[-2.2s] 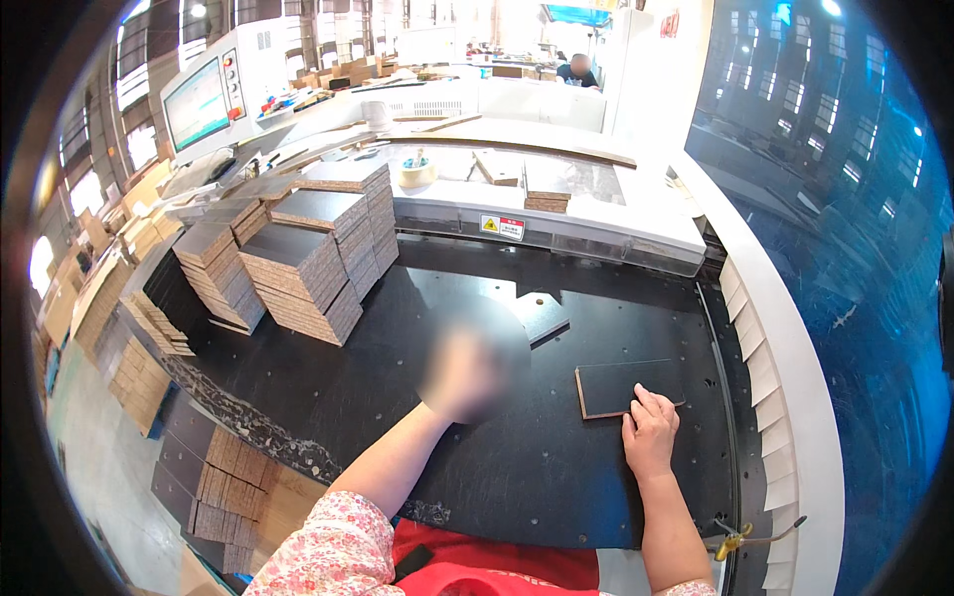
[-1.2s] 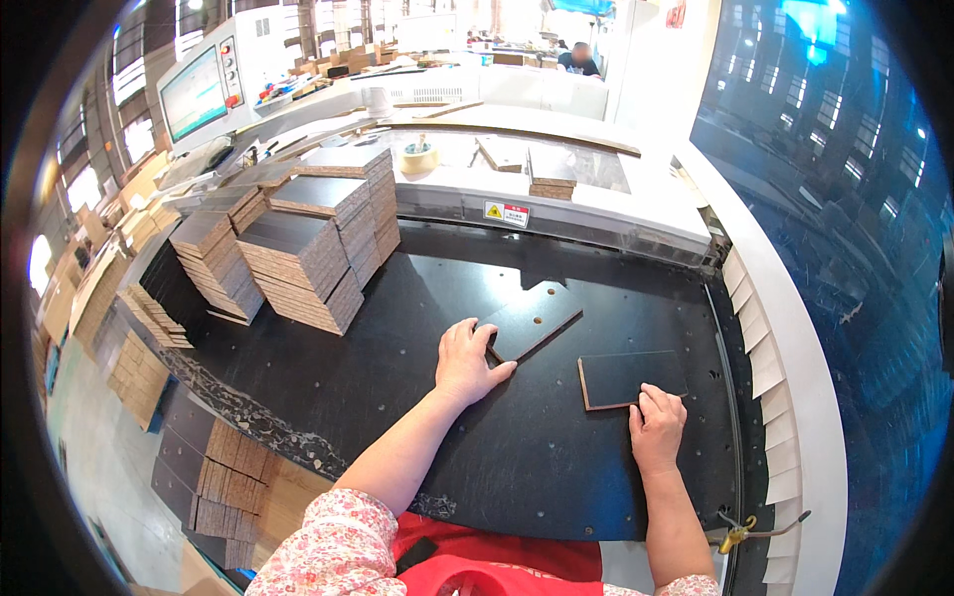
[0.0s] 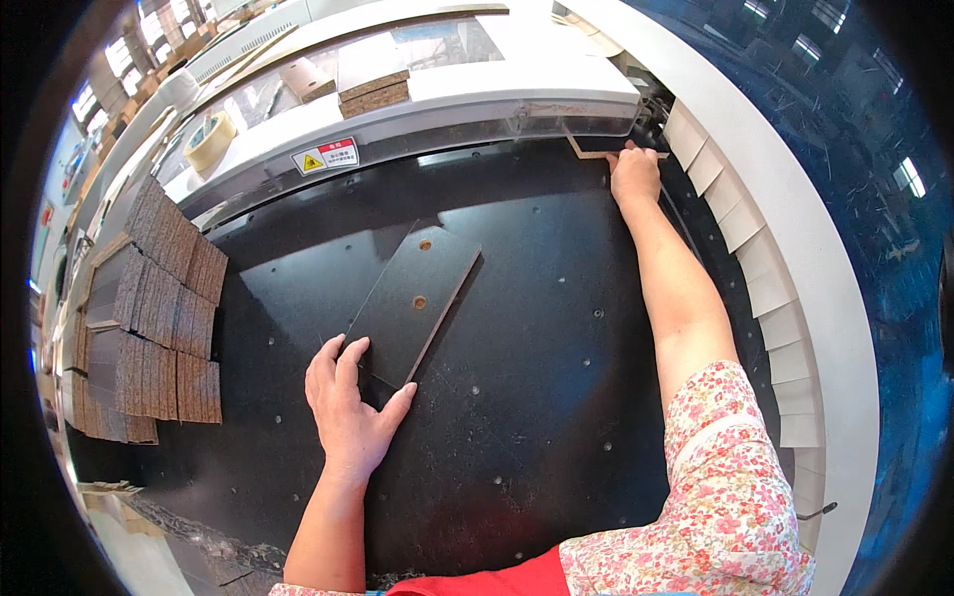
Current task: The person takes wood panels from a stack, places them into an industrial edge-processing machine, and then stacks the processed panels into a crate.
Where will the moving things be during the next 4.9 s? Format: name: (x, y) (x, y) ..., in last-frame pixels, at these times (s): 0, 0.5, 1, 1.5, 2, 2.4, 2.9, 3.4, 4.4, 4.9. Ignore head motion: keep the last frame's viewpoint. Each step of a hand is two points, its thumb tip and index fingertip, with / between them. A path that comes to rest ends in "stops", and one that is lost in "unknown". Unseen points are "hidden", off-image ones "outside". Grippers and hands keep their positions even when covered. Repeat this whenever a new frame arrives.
dark laminated wood panel: (414, 304) (424, 300) (425, 297) (418, 301) (438, 299) (546, 292) (635, 220) (642, 191) (611, 176) (624, 179)
left hand: (400, 392)/(361, 344) (410, 391)/(366, 342) (423, 380)/(380, 335) (422, 371)/(377, 328) (441, 368)/(397, 331) (520, 319)/(494, 297) (577, 209)/(564, 230) (617, 197)/(606, 191) (599, 222)/(581, 214) (611, 234)/(596, 225)
right hand: (609, 158)/(620, 160) (582, 156)/(630, 163) (593, 155)/(640, 158) (577, 176)/(617, 166) (525, 301)/(545, 268) (568, 337)/(576, 315) (615, 337)/(629, 315) (623, 345)/(634, 330) (609, 339)/(614, 328) (611, 339)/(615, 326)

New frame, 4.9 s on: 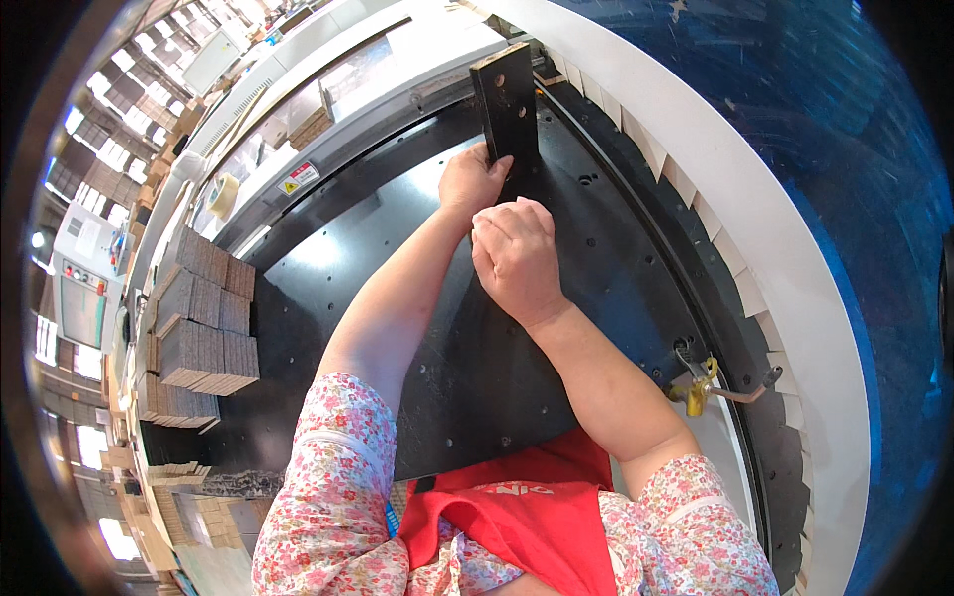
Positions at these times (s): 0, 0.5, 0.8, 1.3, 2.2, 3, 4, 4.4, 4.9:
dark laminated wood panel: (508, 112) (523, 150) (533, 160) (507, 162) (401, 174) (200, 446) (323, 585) stops
left hand: (512, 160)/(502, 158) (492, 183)/(472, 177) (491, 184)/(492, 164) (469, 192)/(481, 161) (429, 218)/(419, 204) (245, 465)/(222, 471) (339, 594)/outside (339, 594)/outside (349, 586)/outside
right hand: (479, 234)/(478, 222) (479, 231)/(478, 222) (481, 231)/(479, 225) (479, 232)/(478, 227) (482, 235)/(479, 231) (517, 204)/(520, 188) (533, 176)/(540, 161) (533, 179)/(542, 165) (537, 181)/(543, 168)

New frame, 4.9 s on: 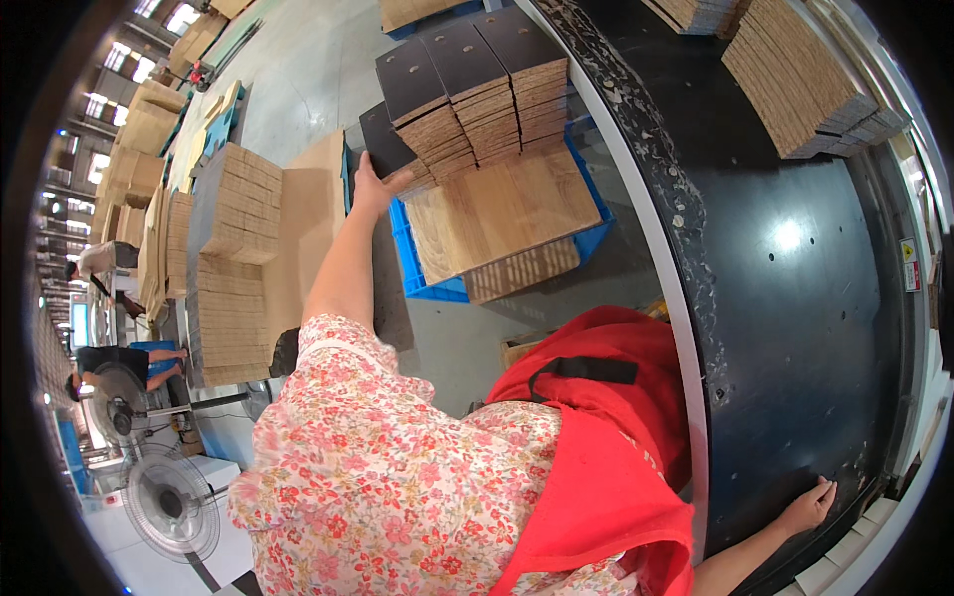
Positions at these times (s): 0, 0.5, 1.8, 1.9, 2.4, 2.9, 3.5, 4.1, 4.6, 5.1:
dark laminated wood panel: (825, 43) (825, 43) (825, 43) (820, 37) (777, 9) (848, 45) (828, 455) (822, 457) (821, 453) (820, 448)
left hand: (401, 170)/(370, 152) (410, 183)/(371, 143) (761, 32)/outside (815, 60)/(745, 14) outside/(743, 3) (794, 37)/(792, 38) (808, 412)/(823, 414) (822, 325)/(830, 311) (818, 339)/(826, 324) (818, 342)/(824, 328)
right hand: (829, 483)/(832, 481) (831, 483)/(835, 482) (822, 474)/(818, 475) (822, 473)/(820, 472) (822, 467)/(821, 465) (823, 474)/(826, 472) (808, 447)/(824, 444) (802, 458)/(816, 454) stops

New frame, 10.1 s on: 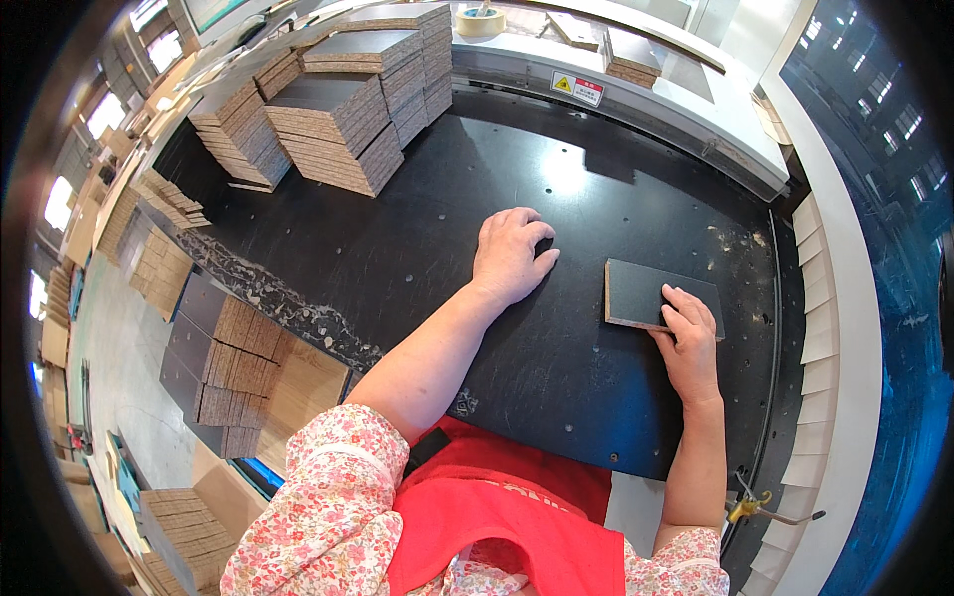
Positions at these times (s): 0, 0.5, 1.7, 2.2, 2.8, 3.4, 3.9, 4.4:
left hand: (550, 254)/(546, 235) (550, 253)/(547, 236) (550, 253)/(547, 236) (550, 253)/(547, 235) (551, 252)/(546, 235) (550, 253)/(547, 235) (549, 253)/(546, 234) (595, 202)/(588, 179)

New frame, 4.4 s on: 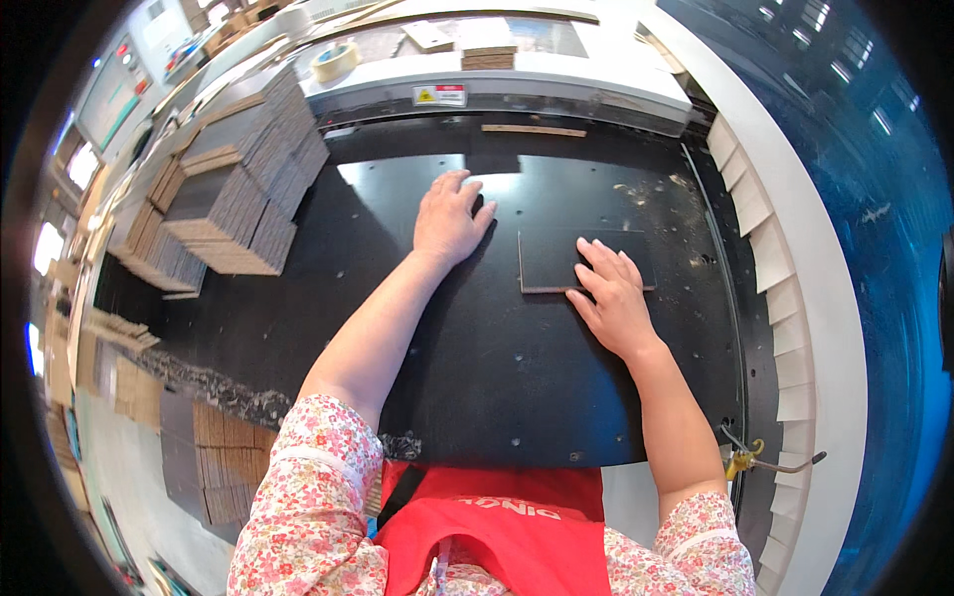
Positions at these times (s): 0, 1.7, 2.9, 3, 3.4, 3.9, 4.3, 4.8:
dark laminated wood panel: (534, 125) (456, 185) (454, 176) stops
dark laminated wood panel: (583, 261) (652, 189) (666, 153) (672, 150) stops
left hand: (489, 205)/(477, 184) (395, 239)/(385, 215) (395, 241)/(383, 208) stops
right hand: (573, 294)/(577, 272) (641, 202)/(638, 200) (664, 165)/(670, 159) (673, 159)/(675, 156) (639, 154)/(680, 162) (640, 150)/(676, 160) stops

